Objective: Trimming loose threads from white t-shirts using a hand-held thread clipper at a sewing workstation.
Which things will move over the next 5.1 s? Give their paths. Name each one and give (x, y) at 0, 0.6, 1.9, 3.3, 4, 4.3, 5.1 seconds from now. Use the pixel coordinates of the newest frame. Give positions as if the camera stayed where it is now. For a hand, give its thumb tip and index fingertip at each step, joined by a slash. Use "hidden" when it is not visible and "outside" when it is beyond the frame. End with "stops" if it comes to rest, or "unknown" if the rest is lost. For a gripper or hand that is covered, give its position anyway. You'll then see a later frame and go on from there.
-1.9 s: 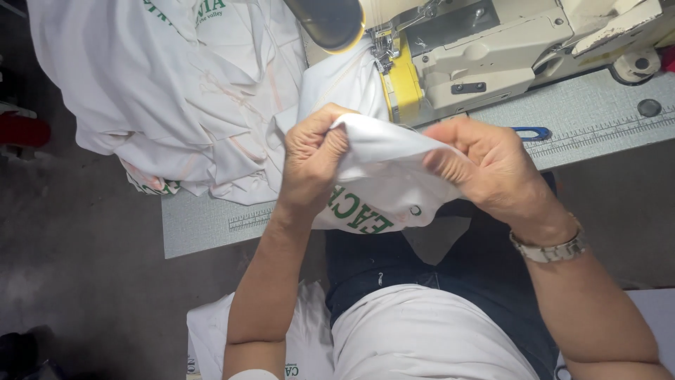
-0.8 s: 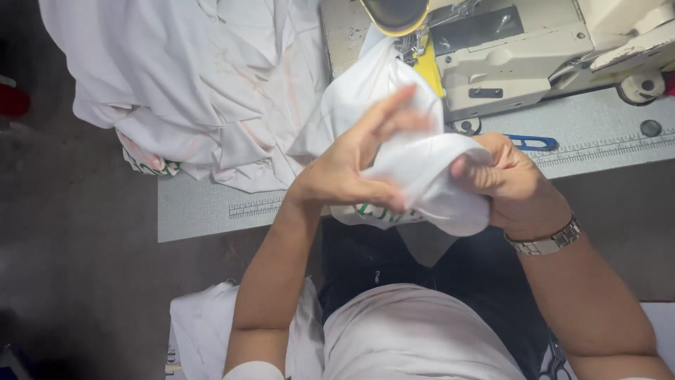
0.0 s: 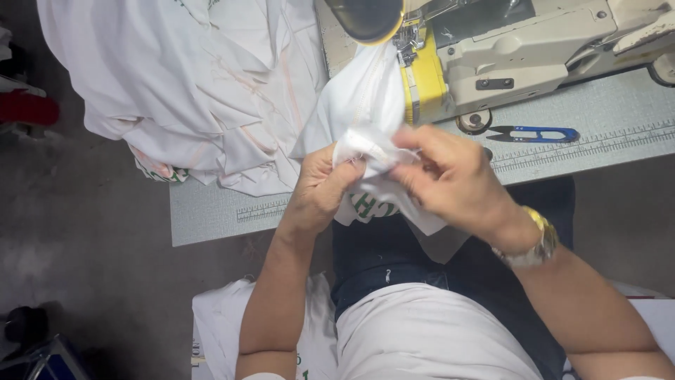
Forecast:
white t-shirt with green lettering: (367, 135) (374, 131) (379, 128) (371, 136) (370, 133) stops
left hand: (364, 161)/(378, 163) (374, 151)/(379, 169) (373, 177)/(384, 202) (386, 192)/(386, 189) (392, 189)/(401, 198) (382, 173)/(379, 199) (374, 157)/(390, 180)
right hand: (384, 183)/(396, 127) (437, 147)/(434, 148) (409, 176)/(410, 179) (410, 199)/(407, 162) (419, 176)/(417, 181) (400, 201)/(448, 213) (443, 204)/(447, 178)

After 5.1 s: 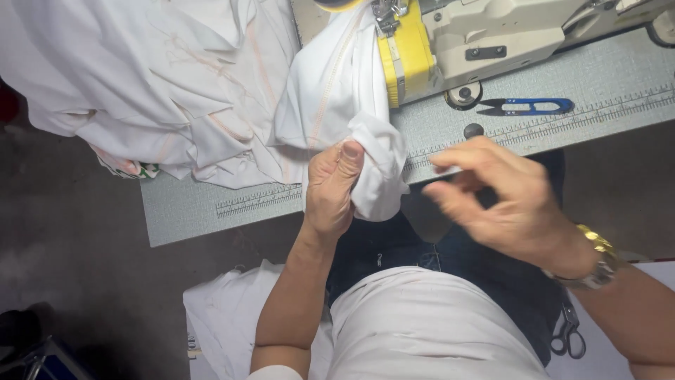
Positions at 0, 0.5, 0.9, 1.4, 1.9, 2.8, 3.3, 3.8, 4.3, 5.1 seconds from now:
white t-shirt with green lettering: (346, 116) (348, 116) (347, 119) (331, 122) (350, 123) (350, 128) (364, 128) (358, 123) (348, 122) (343, 123)
left hand: (355, 146)/(374, 170) (372, 147)/(370, 185) (380, 163)/(390, 185) (346, 154)/(349, 187) (348, 163)/(357, 182) (332, 128)/(345, 146) (380, 166)/(385, 137) (382, 171)/(386, 155) (386, 174)/(368, 190) (307, 170)/(313, 169)
right hand: (432, 193)/(435, 165) (418, 185)/(416, 193) (412, 197)/(408, 196) (439, 206)/(442, 212) (452, 157)/(443, 176) (378, 178)/(365, 161) (407, 121)/(402, 147) (378, 107)/(397, 115) (393, 169)/(393, 168) (392, 175)/(383, 164)

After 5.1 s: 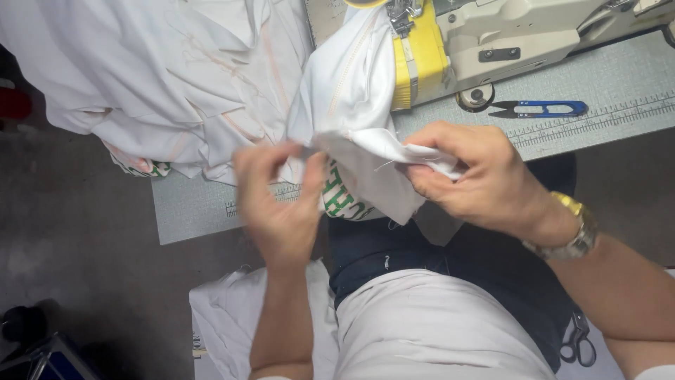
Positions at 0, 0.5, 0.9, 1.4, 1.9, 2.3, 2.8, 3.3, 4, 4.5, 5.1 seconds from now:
blue thread clipper: (540, 109) (540, 109) (540, 111) (486, 207) (561, 135) (460, 181) (440, 185) (486, 161) (453, 177) (475, 182) (442, 174)
left hand: (320, 168)/(325, 167) (349, 163)/(354, 149) (368, 166)/(363, 150) (397, 164)/(391, 144) (398, 164)/(392, 141) (397, 166)/(393, 150) (413, 178)/(406, 167) (399, 171)/(395, 159) (410, 178)/(411, 185) (395, 166)/(397, 161) (398, 171)/(402, 183)
right hand: (405, 174)/(395, 162) (469, 195)/(454, 177) (568, 133)/(567, 116) (445, 181)/(440, 167) (496, 134)/(494, 151) (456, 197)/(447, 172) (424, 190)/(431, 176) (465, 166)/(459, 166) (435, 178)/(441, 174) (445, 191)/(453, 182) (428, 175)/(449, 178)

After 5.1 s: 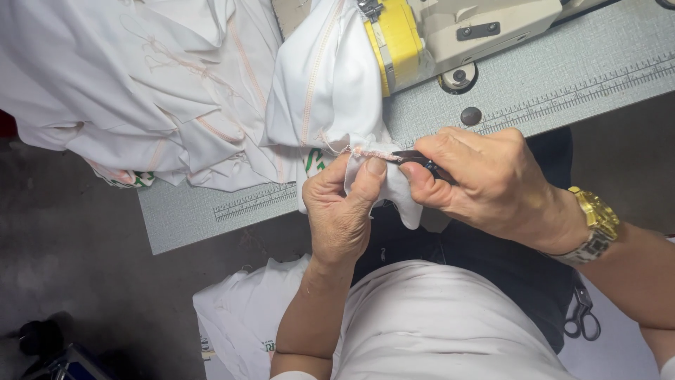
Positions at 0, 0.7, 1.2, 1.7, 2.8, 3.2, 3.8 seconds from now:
blue thread clipper: (422, 163) (504, 221) (413, 172) (403, 174) (405, 173) (406, 172) (414, 176)
left hand: (378, 162)/(383, 174) (366, 159)/(372, 161) (367, 164)/(375, 161) (383, 181)/(386, 172) (358, 171)/(363, 169) (367, 175)/(366, 168) (376, 177)/(373, 169)
right hand: (407, 165)/(429, 166) (473, 211)/(465, 224) (391, 180)/(412, 168) (412, 179)/(428, 201) (481, 114)/(474, 124) (387, 180)/(406, 176) (397, 185)/(411, 182)

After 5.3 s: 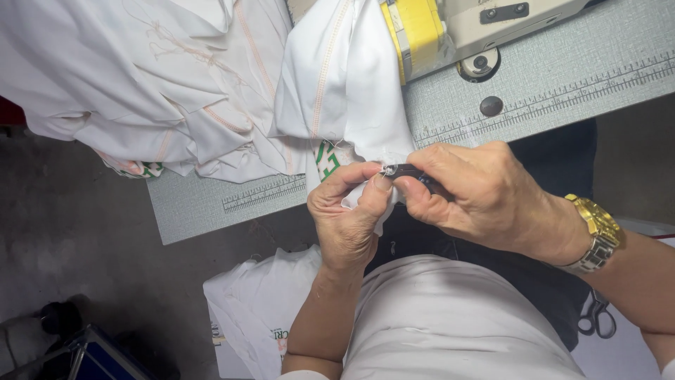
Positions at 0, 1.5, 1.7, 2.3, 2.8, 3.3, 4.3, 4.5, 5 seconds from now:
white t-shirt with green lettering: (346, 108) (350, 118) (364, 84) (352, 91) (349, 99) stops
blue thread clipper: (413, 174) hidden hidden (434, 188) (534, 114) (430, 157) (433, 162) (434, 163) (423, 161)
left hand: (385, 178)/(379, 171) (331, 150)/(334, 148) (350, 137)/(354, 137) (376, 148)/(371, 169) (358, 142)/(364, 144) (373, 152)/(383, 150) (376, 150)/(385, 152) (372, 149)/(384, 167) (384, 161)/(390, 171)

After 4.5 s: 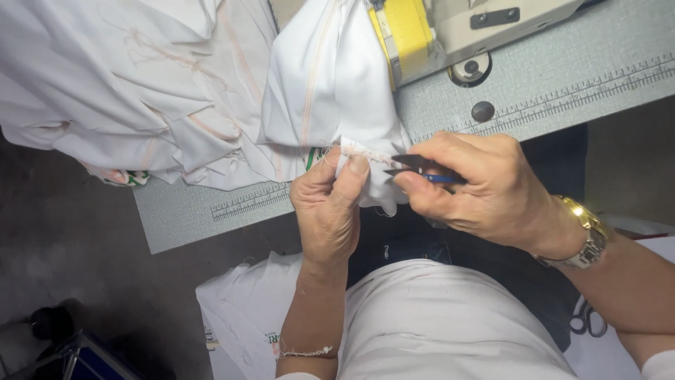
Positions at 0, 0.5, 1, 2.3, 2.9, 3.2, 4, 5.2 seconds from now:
blue thread clipper: (427, 171) (416, 169) (423, 199) (424, 174) (443, 162) (418, 179) (422, 180) (407, 183)
left hand: (364, 157)/(377, 175) (376, 169)/(383, 179) (367, 166)/(374, 178) (379, 171)/(382, 177) (378, 170)/(384, 174) (380, 177)/(375, 178) (383, 180)/(381, 186) (370, 185)/(366, 174)
right hand: (401, 183)/(410, 160) (395, 170)/(424, 173) (398, 168)/(393, 156) (400, 180)/(412, 171) (424, 164)/(437, 179) (397, 186)/(413, 178) (406, 183)/(417, 182) (386, 191)/(419, 189)

